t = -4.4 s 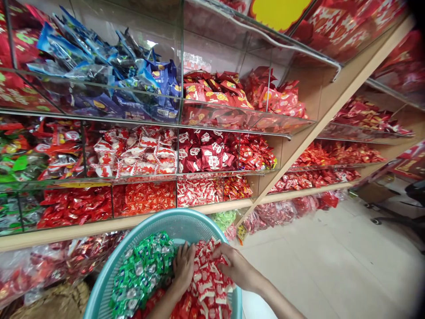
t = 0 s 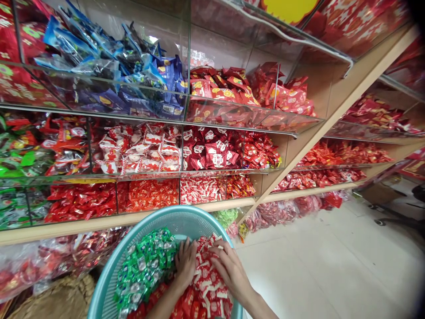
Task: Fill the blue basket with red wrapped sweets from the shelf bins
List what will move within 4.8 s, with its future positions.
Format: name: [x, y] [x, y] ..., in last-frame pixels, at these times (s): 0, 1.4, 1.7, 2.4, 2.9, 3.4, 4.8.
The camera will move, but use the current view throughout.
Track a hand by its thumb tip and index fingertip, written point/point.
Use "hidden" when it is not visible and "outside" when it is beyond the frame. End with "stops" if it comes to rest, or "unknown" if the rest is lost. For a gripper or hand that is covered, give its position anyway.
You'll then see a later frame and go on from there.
right hand: [215, 258]/[208, 250] [206, 261]/[198, 258] [205, 264]/[201, 262] [230, 267]/[229, 265] [228, 295]/[219, 292] [234, 269]/[225, 263] unknown

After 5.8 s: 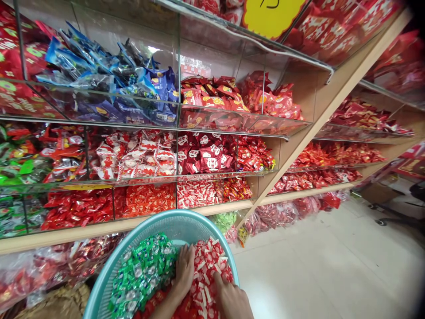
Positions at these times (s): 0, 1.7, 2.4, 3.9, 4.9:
left hand: [193, 253]/[192, 245] [179, 243]/[180, 235] [178, 257]/[186, 250] [183, 243]/[188, 244] [182, 256]/[189, 243]
right hand: [226, 289]/[214, 278] [217, 261]/[217, 266] [233, 260]/[229, 263] [238, 269]/[232, 270] [239, 269]/[233, 273]

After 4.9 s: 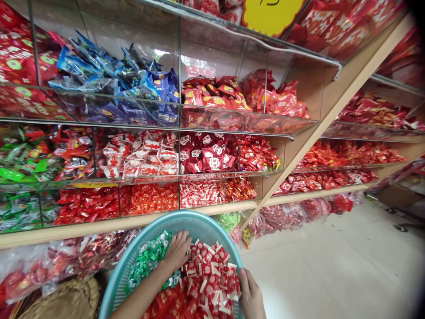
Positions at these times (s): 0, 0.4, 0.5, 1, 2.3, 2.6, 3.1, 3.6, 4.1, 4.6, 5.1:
right hand: [241, 270]/[235, 274] [240, 265]/[244, 255] [232, 257]/[232, 246] [191, 251]/[189, 244] [185, 272]/[185, 269] [184, 270]/[185, 268] [196, 231]/[196, 235] [236, 190]/[237, 183] [236, 189]/[237, 185] [239, 186]/[239, 186] [187, 261]/[190, 253]

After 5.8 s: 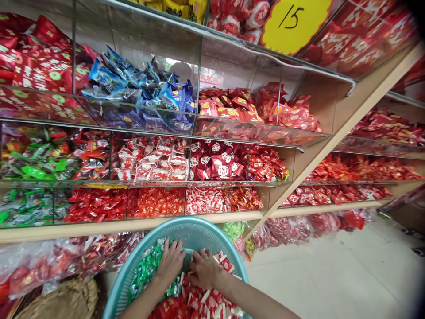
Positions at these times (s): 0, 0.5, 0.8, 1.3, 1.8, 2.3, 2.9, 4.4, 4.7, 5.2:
dark red sweet packet with white label: hidden hidden hidden hidden [222, 161] [221, 169] [205, 207] [186, 251] [187, 253] [185, 250]
right hand: [186, 279]/[193, 271] [186, 279]/[193, 269] [184, 280]/[192, 270] [213, 184]/[208, 172] [218, 174]/[210, 155] [223, 173]/[218, 166] [202, 215]/[201, 206] [195, 240]/[193, 238] [200, 246]/[194, 243] [195, 243]/[194, 246]

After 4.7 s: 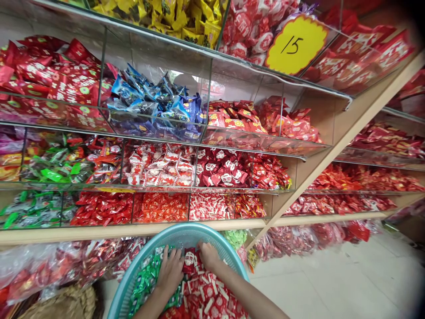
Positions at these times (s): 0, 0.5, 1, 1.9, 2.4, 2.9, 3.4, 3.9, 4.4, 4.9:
left hand: [181, 270]/[184, 260] [192, 269]/[185, 260] [189, 267]/[186, 259] [189, 267]/[185, 258] [185, 271]/[184, 259] [184, 270]/[184, 260] [185, 270]/[185, 259] [183, 273]/[184, 259] [178, 276]/[183, 262] [180, 271]/[185, 259]
right hand: [203, 253]/[196, 250] [198, 251]/[196, 253] [195, 272]/[194, 258] [200, 272]/[199, 269] [207, 272]/[201, 269] [218, 282]/[211, 279] [203, 266]/[198, 265] [201, 255]/[199, 249] [236, 189]/[232, 183] [241, 184]/[236, 181]

